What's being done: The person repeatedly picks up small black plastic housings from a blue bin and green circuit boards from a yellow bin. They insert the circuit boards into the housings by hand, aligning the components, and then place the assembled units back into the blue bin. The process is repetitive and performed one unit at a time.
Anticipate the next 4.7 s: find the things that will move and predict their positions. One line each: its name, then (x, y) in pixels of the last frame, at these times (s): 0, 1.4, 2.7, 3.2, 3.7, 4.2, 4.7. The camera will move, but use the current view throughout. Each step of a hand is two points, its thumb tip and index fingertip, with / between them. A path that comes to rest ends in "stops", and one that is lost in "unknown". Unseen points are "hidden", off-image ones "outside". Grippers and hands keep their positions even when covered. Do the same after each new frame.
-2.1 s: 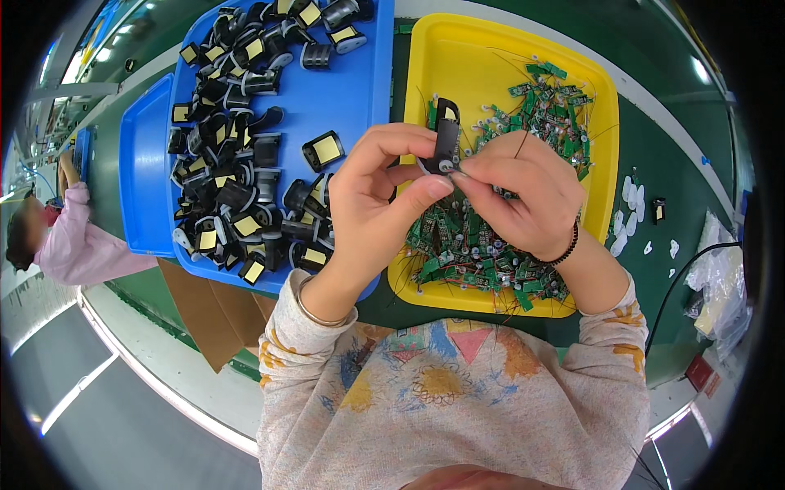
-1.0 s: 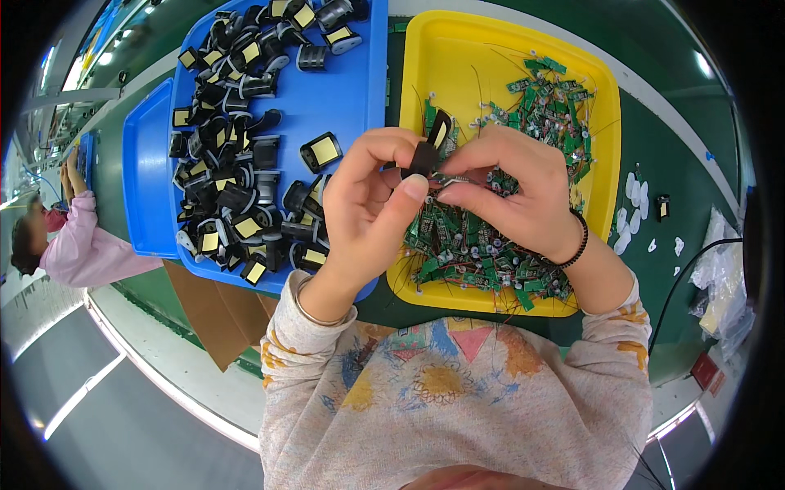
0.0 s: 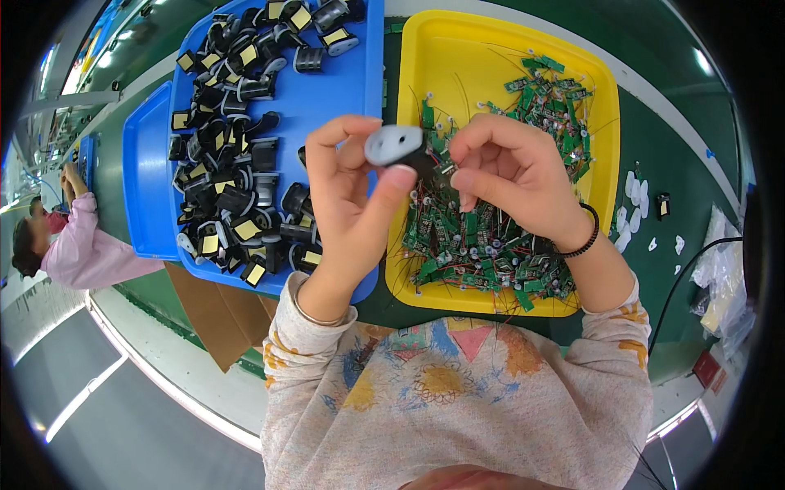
black plastic housing with grey cap: (400, 149) (421, 150) hidden hidden hidden hidden hidden
black plastic housing with grey cap: (308, 156) (308, 156) (327, 141) (414, 129) (438, 136) (424, 136) (419, 142)
green circuit board with wires: hidden hidden hidden (487, 141) (482, 134) (474, 148) (484, 184)
left hand: (414, 172)/(373, 126) (422, 184)/(409, 127) (332, 164)/(326, 152) (417, 163)/(408, 126) (439, 172)/(430, 142) (434, 175)/(419, 144) (431, 178)/(419, 149)
right hand: (456, 179)/(451, 161) (448, 188)/(454, 173) (461, 140)/(453, 139) (469, 152)/(459, 140) (470, 146)/(454, 138) (453, 158)/(453, 144) (448, 174)/(459, 162)

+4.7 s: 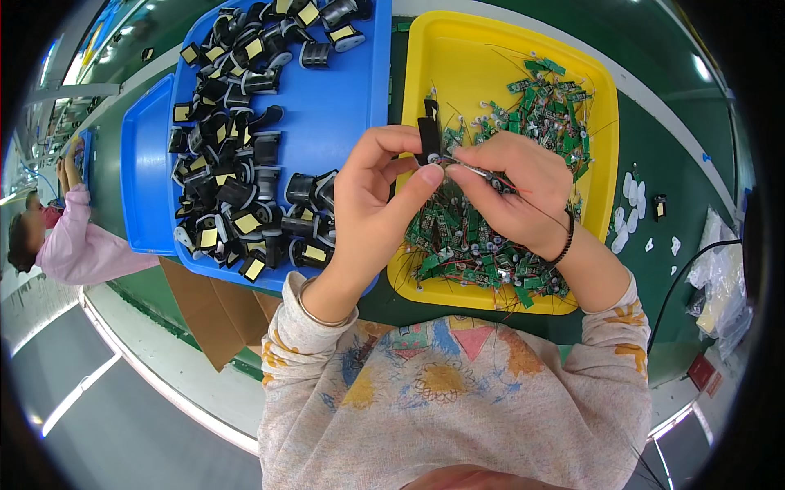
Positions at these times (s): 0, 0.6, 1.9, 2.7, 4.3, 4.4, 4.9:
black plastic housing with grey cap: (429, 135) (441, 153) (423, 162) (427, 152) (450, 162) stops
green circuit board with wires: (489, 179) (487, 198) (465, 181) (459, 174) (474, 176) (474, 176) (460, 186)
left hand: (437, 173)/(425, 144) (431, 186)/(428, 161) (442, 193)/(418, 182) (425, 171)/(394, 127) (447, 194)/(431, 138) (445, 195)/(432, 139) (434, 189)/(430, 139)
right hand: (454, 169)/(466, 157) (449, 194)/(457, 183) (458, 196)/(452, 176) (441, 196)/(445, 176) (466, 194)/(466, 193) (465, 195)/(465, 194) (451, 196)/(463, 189)

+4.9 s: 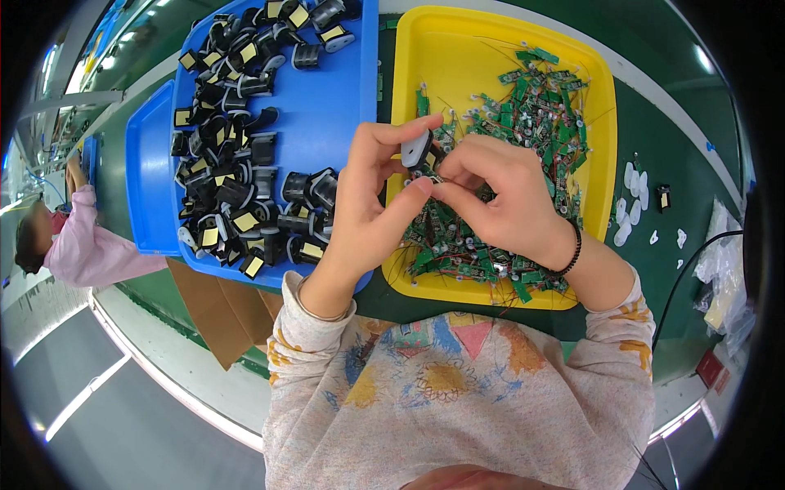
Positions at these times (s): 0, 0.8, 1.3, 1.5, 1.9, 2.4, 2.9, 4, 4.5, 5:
black plastic housing with grey cap: (422, 153) outside outside outside outside outside hidden hidden hidden hidden
green circuit board with wires: (433, 175) outside outside outside outside hidden hidden hidden hidden hidden
black plastic housing with grey cap: hidden hidden hidden hidden hidden (381, 126) (440, 131) (437, 121) (445, 126) (435, 131)
green circuit board with wires: hidden hidden hidden hidden hidden (523, 65) (474, 146) (496, 171) (487, 175) (458, 174)
left hand: (423, 183)/(416, 133) (230, 178)/(180, 163) (337, 142)/(325, 107) (342, 123)/(333, 87) (319, 103)/(309, 54) (422, 148)/(398, 74) (445, 161)/(438, 109) (444, 171)/(425, 140) (442, 167)/(428, 139) (428, 168)/(421, 141)
right hand: (441, 189)/(452, 182) (512, 1)/outside (491, 45)/(487, 28) (490, 88)/(495, 75) (491, 108)/(497, 96) (500, 67)/(504, 52) (488, 136)/(459, 139) (458, 161)/(478, 160) (454, 170)/(473, 167) (448, 181)/(453, 164)

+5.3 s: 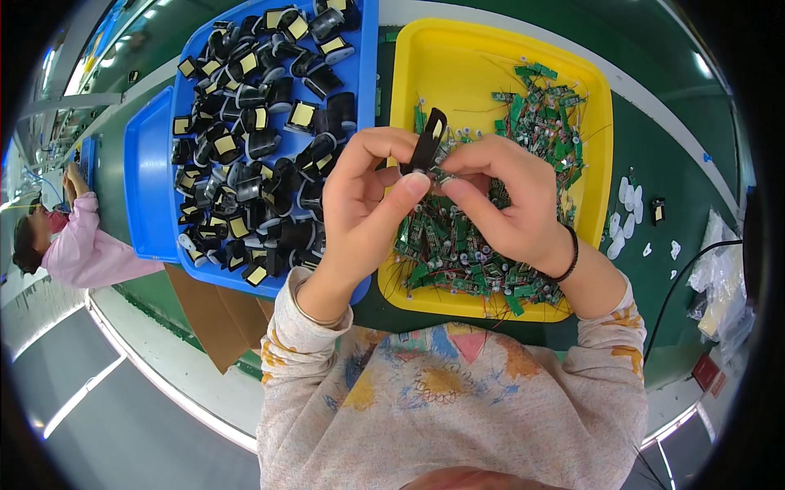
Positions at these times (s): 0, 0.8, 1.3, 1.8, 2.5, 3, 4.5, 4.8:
black plastic housing with grey cap: (427, 143) (423, 160) (430, 163) (431, 149) (428, 154) (426, 158) outside outside
left hand: (429, 188)/(417, 155) (430, 179)/(417, 127) (436, 182)/(426, 131) (435, 181)/(438, 126) (423, 185)/(436, 128) (409, 177)/(434, 131) (329, 122)/(313, 114) (352, 118)/(338, 109)
right hand: (452, 186)/(453, 168) (456, 177)/(457, 162) (455, 184)/(457, 171) (447, 185)/(460, 177) (443, 192)/(454, 182) (447, 196)/(455, 185) (486, 30)/(492, 23) (483, 155)/(496, 143)

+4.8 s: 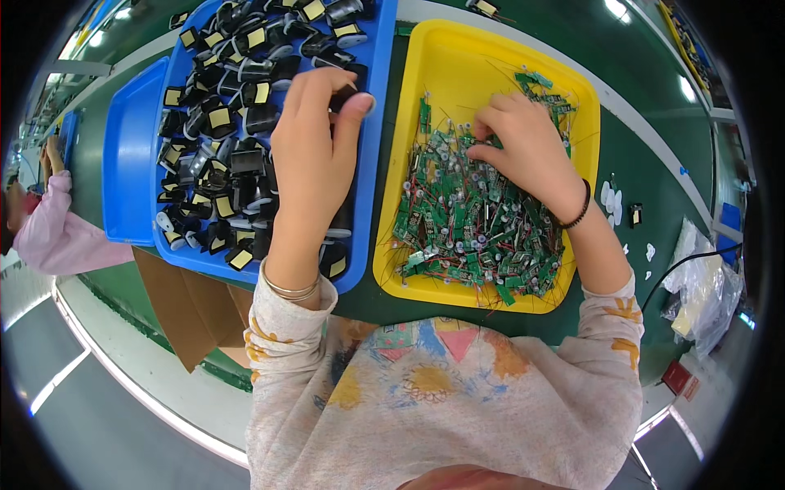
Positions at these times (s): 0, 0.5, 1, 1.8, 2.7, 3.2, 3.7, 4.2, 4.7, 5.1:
black plastic housing with grey cap: (345, 96) (398, 93) (453, 117) (469, 126) (465, 135) (473, 129) (442, 144) (449, 138) (433, 139) (449, 134)
green circuit board with wires: hidden (477, 118) (489, 124) (480, 157) (474, 178) (485, 167) (463, 179) (467, 160) (451, 152) (460, 145)
left hand: (365, 99)/(352, 89) (375, 112)/(383, 94) (431, 158)/(426, 133) (452, 171)/(442, 133) (438, 174)/(432, 149) (458, 184)/(439, 145) (450, 190)/(416, 175) (454, 175)/(434, 142) (409, 133)/(399, 100) (435, 158)/(427, 109)
right hand: (478, 152)/(492, 141) (479, 125)/(464, 95) (497, 135)/(476, 114) (467, 155)/(484, 148) (460, 173)/(473, 168) (464, 172)/(475, 161) (451, 180)/(457, 169) (453, 172)/(461, 154) (460, 166)/(458, 153) (471, 153)/(465, 143)

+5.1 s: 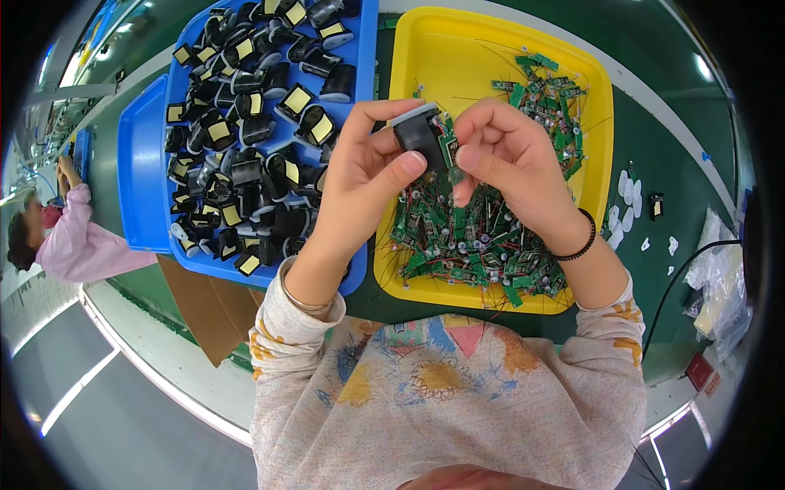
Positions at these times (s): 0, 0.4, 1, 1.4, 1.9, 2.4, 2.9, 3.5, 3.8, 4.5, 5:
black plastic housing with grey cap: (420, 138) (425, 139) (427, 140) (428, 131) (415, 134) outside outside hidden hidden hidden hidden
green circuit board with wires: (448, 143) (451, 142) (446, 151) (436, 155) (439, 149) hidden hidden hidden hidden hidden hidden
black plastic housing with grey cap: hidden hidden hidden hidden hidden hidden hidden hidden (425, 107) (413, 106) (448, 122)
green circuit board with wires: hidden hidden hidden hidden hidden hidden hidden hidden (463, 114) (466, 109) (489, 135)
left hand: (423, 159)/(413, 106) (427, 162)/(415, 105) (430, 165)/(419, 108) (425, 166)/(422, 109) (424, 161)/(415, 106) (350, 106)/(349, 73) (341, 86)/(325, 83) (339, 122)/(333, 109) (402, 124)/(402, 97) (411, 134)/(409, 112) (440, 155)/(439, 128)
right hand: (459, 152)/(454, 140) (459, 152)/(457, 138) (454, 159)/(448, 156) (445, 169)/(457, 158) (447, 163)/(447, 147) outside (453, 134)/(443, 122) (458, 125)/(458, 116) (479, 114)/(461, 107) (482, 124)/(474, 111) (472, 143)/(479, 129)

